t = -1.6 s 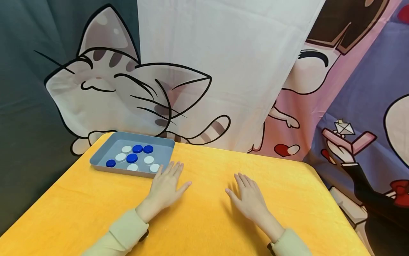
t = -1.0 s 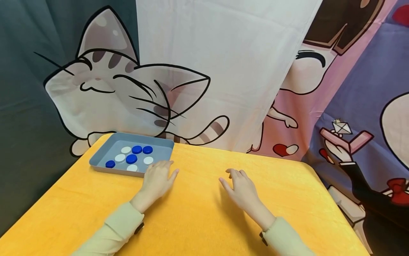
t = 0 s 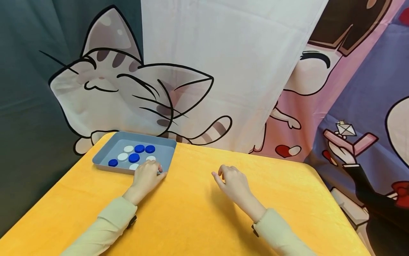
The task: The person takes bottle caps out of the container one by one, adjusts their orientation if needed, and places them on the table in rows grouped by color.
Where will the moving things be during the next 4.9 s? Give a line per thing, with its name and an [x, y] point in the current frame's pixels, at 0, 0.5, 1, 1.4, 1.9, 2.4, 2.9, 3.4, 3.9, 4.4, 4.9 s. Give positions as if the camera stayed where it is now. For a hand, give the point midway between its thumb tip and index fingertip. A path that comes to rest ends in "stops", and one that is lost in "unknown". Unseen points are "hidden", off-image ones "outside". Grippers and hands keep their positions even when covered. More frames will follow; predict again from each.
gray-blue plastic tray: [135, 154] [135, 154] [136, 154] [135, 154] [138, 155] [144, 157] [152, 159] [161, 160] [168, 163] [172, 164] [176, 165]
left hand: [162, 174] [162, 176] [159, 175] [159, 174] [162, 176] [168, 178] [177, 180] [187, 183] [193, 185] [198, 187] [202, 188]
right hand: [216, 176] [215, 177] [217, 178] [217, 178] [216, 177] [214, 172] [212, 169] [212, 168] [212, 167] [212, 168] [214, 170]

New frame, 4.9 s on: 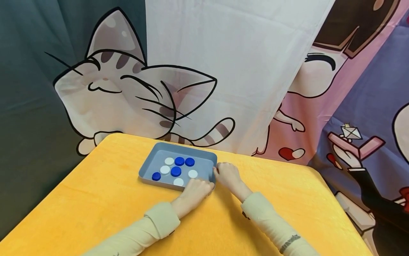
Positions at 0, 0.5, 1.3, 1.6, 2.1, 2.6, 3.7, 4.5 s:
gray-blue plastic tray: [178, 166] [181, 168] [182, 168] [185, 169] [192, 171] [198, 173] [212, 178] [216, 179]
right hand: [216, 172] [219, 173] [220, 176] [222, 176] [228, 178] [236, 180] [249, 183] [253, 185]

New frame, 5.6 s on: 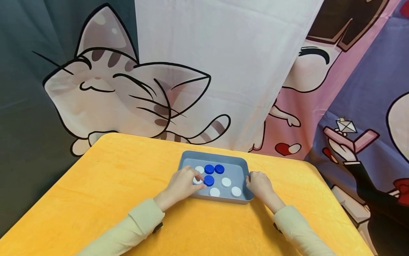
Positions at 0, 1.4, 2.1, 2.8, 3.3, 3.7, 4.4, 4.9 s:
left hand: [204, 185] [207, 163] [204, 163] [200, 168] [200, 171] [200, 172] [199, 169] [201, 167]

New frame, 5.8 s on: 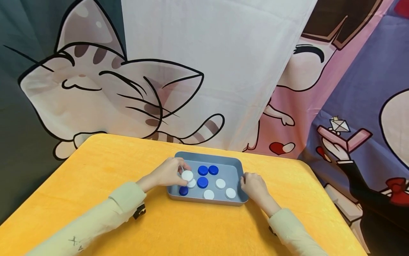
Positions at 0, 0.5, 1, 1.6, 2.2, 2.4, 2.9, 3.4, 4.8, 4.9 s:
white bottle cap: [187, 176] [186, 190] [184, 204] [182, 220] [179, 223] stops
left hand: [189, 178] [188, 192] [185, 208] [183, 223] [180, 227] [179, 228] [180, 228] [181, 224] [185, 190] [185, 189]

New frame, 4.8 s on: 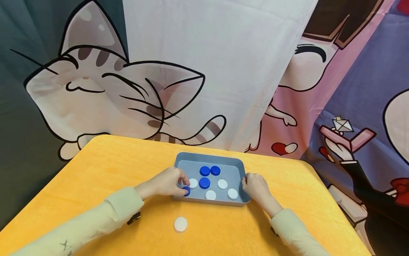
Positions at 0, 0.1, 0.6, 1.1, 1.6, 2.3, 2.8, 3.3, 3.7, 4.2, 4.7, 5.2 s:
small blue bottle cap: [186, 191] [186, 191] [186, 191] [186, 191] [186, 190] [186, 190] [188, 187] [189, 185] [188, 187] [185, 205] [181, 229] [180, 244]
left hand: [187, 191] [187, 190] [188, 188] [187, 190] [187, 192] [187, 193] [189, 190] [190, 188] [189, 191] [187, 209] [184, 234] [183, 251]

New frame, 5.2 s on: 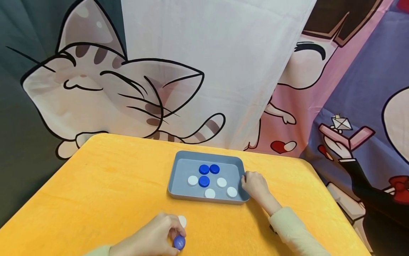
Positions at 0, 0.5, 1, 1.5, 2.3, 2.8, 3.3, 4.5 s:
left hand: [182, 249] [181, 251] [179, 251] [178, 250] [178, 251] [178, 248] [184, 229] [192, 188]

